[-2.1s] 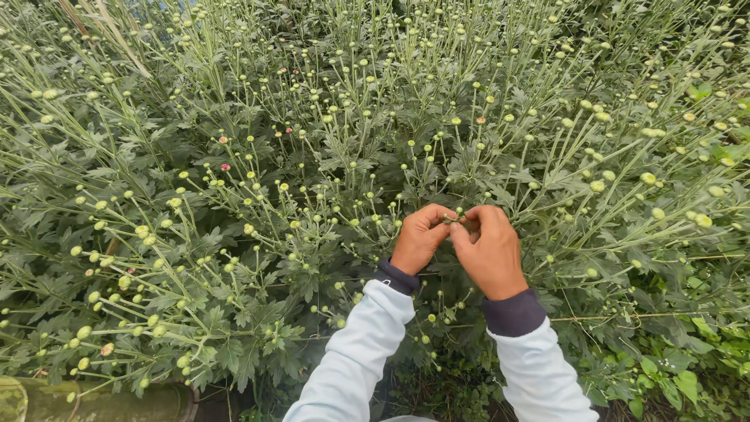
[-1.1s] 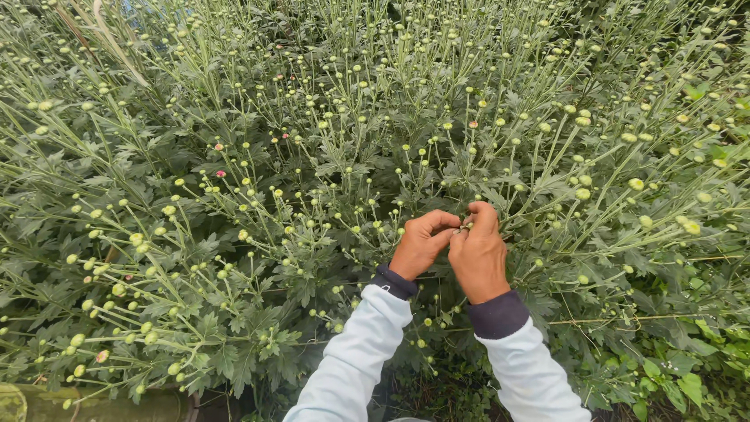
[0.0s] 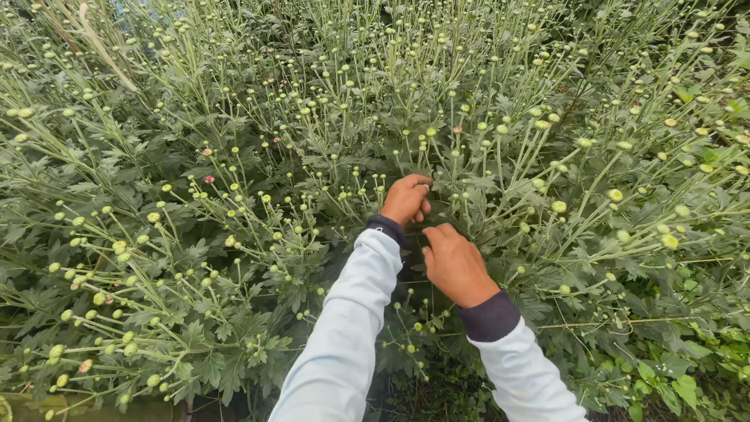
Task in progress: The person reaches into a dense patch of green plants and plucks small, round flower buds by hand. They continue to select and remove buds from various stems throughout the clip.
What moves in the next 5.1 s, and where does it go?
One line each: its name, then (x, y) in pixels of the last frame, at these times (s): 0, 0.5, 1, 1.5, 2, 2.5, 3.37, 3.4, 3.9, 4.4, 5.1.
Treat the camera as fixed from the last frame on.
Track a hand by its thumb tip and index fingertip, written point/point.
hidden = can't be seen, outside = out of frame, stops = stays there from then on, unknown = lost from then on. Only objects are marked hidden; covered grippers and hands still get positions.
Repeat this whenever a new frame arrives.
small green flower bud sprig: hidden hidden hidden hidden hidden hidden (429, 282) (427, 284) (428, 294) (413, 304) (415, 318)
left hand: (426, 188)/(430, 183) (414, 201)/(417, 201) (417, 209)/(420, 203) (418, 205)/(411, 197) (414, 205)/(408, 186) (408, 417)/(415, 405) (394, 314)/(389, 320) (391, 313)/(388, 321) (420, 340)/(402, 304) (401, 314)/(405, 303) (394, 321)/(398, 319)
right hand: (427, 248)/(424, 232) (430, 236)/(433, 224) (424, 216)/(418, 210) (427, 215)/(417, 214) (428, 220)/(425, 198) (475, 351)/(461, 354) (434, 293)/(432, 282) (433, 292)/(430, 282) (428, 293)/(427, 291) (419, 311)/(416, 305) (409, 322)/(408, 322)

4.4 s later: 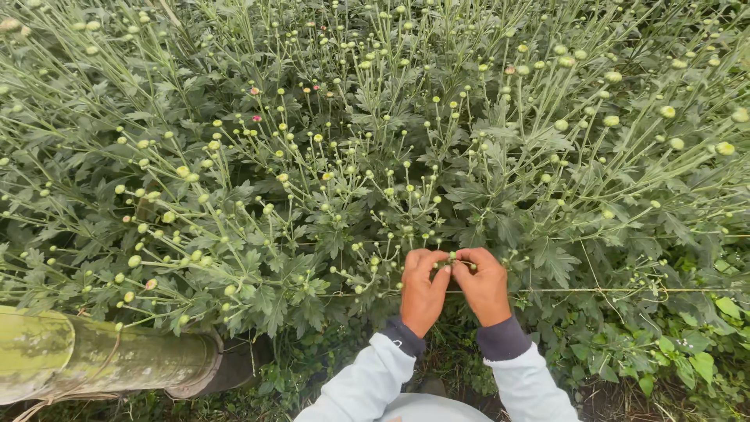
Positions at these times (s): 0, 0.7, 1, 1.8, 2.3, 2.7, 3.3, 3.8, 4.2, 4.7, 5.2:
small green flower bud sprig: (454, 257) (456, 271) (462, 269) hidden hidden hidden hidden hidden hidden hidden hidden
left hand: (443, 265)/(447, 255) (437, 271)/(441, 269) (429, 269)/(433, 267) (424, 271)/(425, 255) (457, 306)/(459, 297) (487, 299)/(478, 275) (487, 276)/(487, 279) (484, 279)/(478, 291) (491, 285)/(484, 295) (496, 295)/(491, 302) (492, 291)/(489, 300)
right hand: (457, 265)/(455, 259) (446, 276)/(445, 276) (440, 270)/(439, 273) (520, 293)/(533, 281) (495, 275)/(501, 273) (494, 274)/(499, 262) (493, 276)/(500, 273) (502, 277)/(499, 285) (508, 281)/(501, 276) (503, 289)/(501, 282) (518, 290)/(520, 291)

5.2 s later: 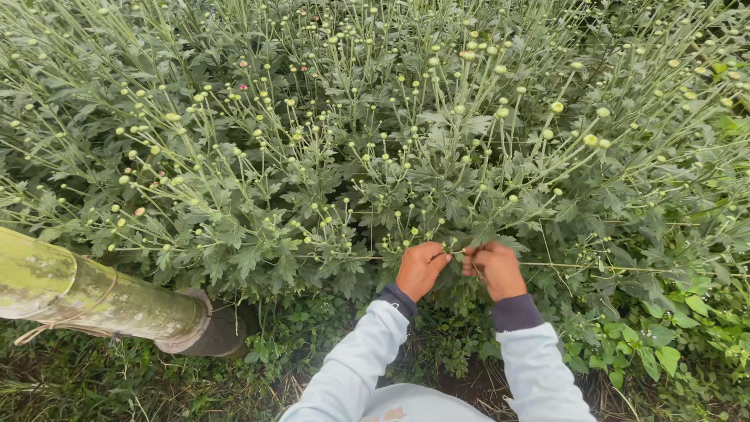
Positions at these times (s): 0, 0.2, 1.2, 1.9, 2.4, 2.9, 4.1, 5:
small green flower bud sprig: hidden hidden hidden hidden hidden hidden (416, 237) (413, 262)
left hand: (445, 255)/(442, 262) (446, 255)/(445, 261) (450, 258)/(454, 253) (459, 255)/(467, 253) (460, 259)/(464, 260) (442, 255)/(453, 241) (402, 259)/(398, 236) (396, 256)/(404, 240)
right hand: (470, 256)/(471, 257) (465, 256)/(464, 242) (462, 265)/(466, 261) (464, 260)/(471, 253) (469, 260)/(478, 250) (474, 264)/(480, 254) (409, 244)/(414, 243) (401, 248)/(404, 253)

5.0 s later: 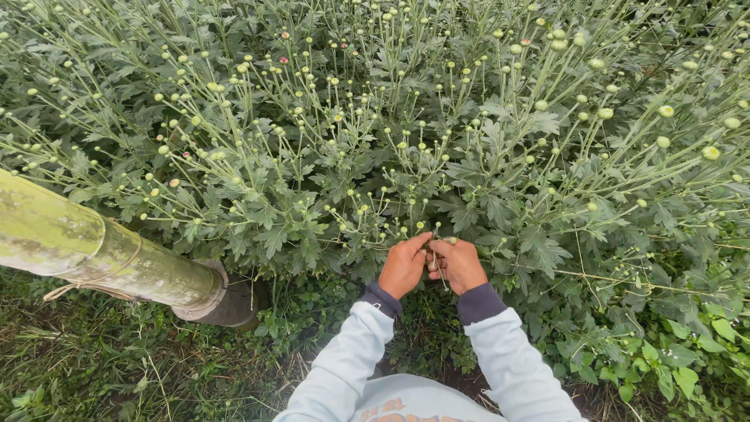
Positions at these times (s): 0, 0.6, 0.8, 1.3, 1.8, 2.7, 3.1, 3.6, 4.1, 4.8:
small green flower bud sprig: (439, 258) (438, 254) (438, 245) (432, 236) (433, 253) (421, 254) (422, 247) (423, 240) (424, 232) (434, 238)
left hand: (423, 250)/(433, 235) (422, 251)/(429, 233) (420, 251)/(429, 234) (413, 247)/(420, 233) (422, 256)/(424, 248) (415, 257)/(417, 252) stops
right hand: (429, 243)/(431, 248) (432, 252)/(430, 251) (432, 251)/(429, 254) (442, 253)/(431, 249) (426, 248)/(427, 241) (427, 255)/(427, 250) (417, 236)/(416, 226) (421, 235)/(419, 229) (414, 223)/(410, 225) (424, 236)/(418, 230)

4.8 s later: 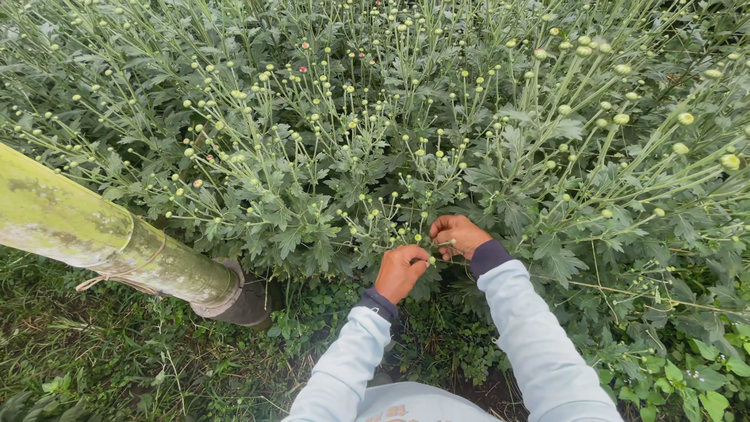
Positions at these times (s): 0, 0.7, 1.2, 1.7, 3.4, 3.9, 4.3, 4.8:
small green flower bud sprig: (446, 244) (441, 259) hidden hidden hidden hidden hidden hidden
left hand: (425, 262)/(428, 258) (427, 261)/(430, 256) (427, 255)/(430, 239) (422, 252)/(426, 241) (424, 255)/(426, 241) (420, 254)/(421, 241) stops
right hand: (437, 242)/(431, 236) (455, 267)/(450, 263) (437, 278)/(434, 276) (429, 317)/(427, 316) unknown

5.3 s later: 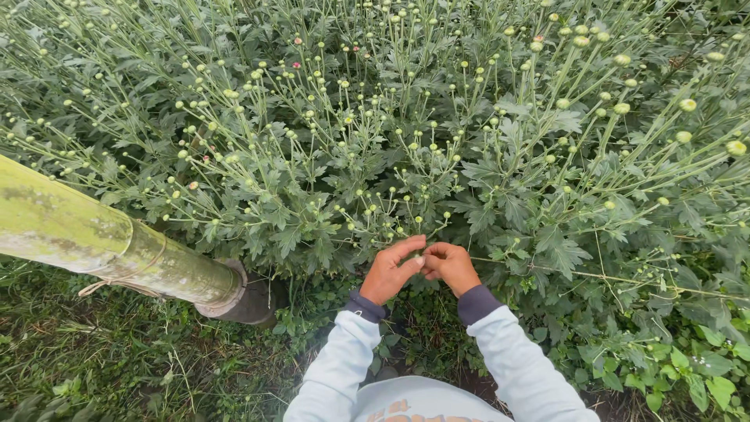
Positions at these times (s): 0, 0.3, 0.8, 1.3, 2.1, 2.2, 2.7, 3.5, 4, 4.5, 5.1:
small green flower bud sprig: hidden hidden hidden hidden hidden hidden hidden (435, 251) (440, 260) (431, 258) (430, 268)
left hand: (422, 259)/(426, 243) (418, 266)/(426, 250) (418, 259)/(424, 254) (417, 256)/(422, 250) (420, 259)/(424, 249) (415, 260)/(417, 248) (423, 249)/(423, 234) (433, 256)/(438, 242) (431, 259)/(438, 247) (429, 255)/(433, 251) (429, 261)/(433, 258)
right hand: (423, 257)/(422, 256) (426, 258)/(424, 253) (424, 258)/(426, 252) (431, 270)/(427, 262) (445, 265)/(446, 256) (447, 275)/(444, 267) (433, 265)/(432, 248) (440, 257)/(444, 252) (445, 263)/(443, 248) (440, 256)/(436, 247) (437, 262)/(438, 258)

